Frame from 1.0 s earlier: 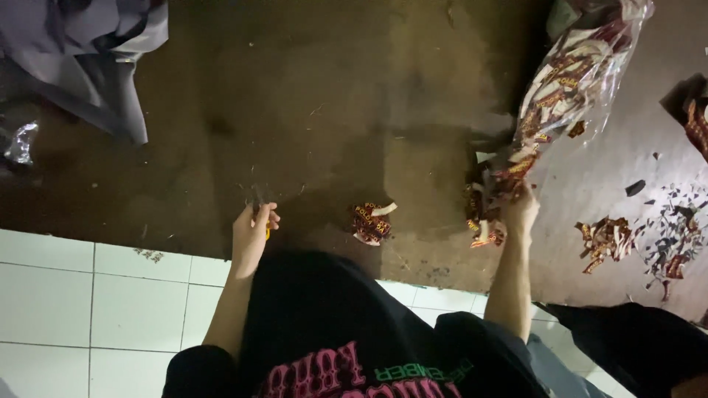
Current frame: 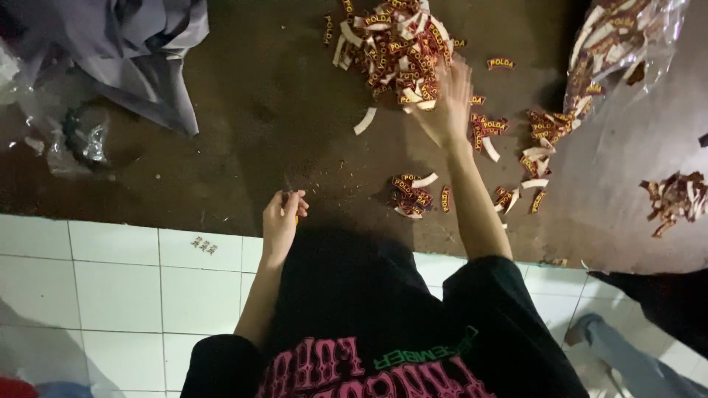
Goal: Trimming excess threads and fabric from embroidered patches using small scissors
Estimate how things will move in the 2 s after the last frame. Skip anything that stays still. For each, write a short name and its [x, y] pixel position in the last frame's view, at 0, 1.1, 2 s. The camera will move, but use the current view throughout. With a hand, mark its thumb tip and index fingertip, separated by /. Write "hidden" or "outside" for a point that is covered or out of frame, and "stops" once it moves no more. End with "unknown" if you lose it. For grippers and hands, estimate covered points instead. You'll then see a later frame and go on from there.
small yellow-handled scissors: [291, 201] [290, 188] [280, 180]
large bunch of embroidered patches: [400, 53] [370, 53] [370, 53]
small bunch of embroidered patches: [506, 201] [499, 196] [497, 170]
single red and yellow patch: [445, 199] [445, 199] [455, 177]
left hand: [295, 194]/[304, 195] [295, 181]/[303, 185] [282, 173]/[290, 177]
right hand: [408, 104]/[442, 55] [486, 198]/[495, 205] [451, 184]/[461, 189]

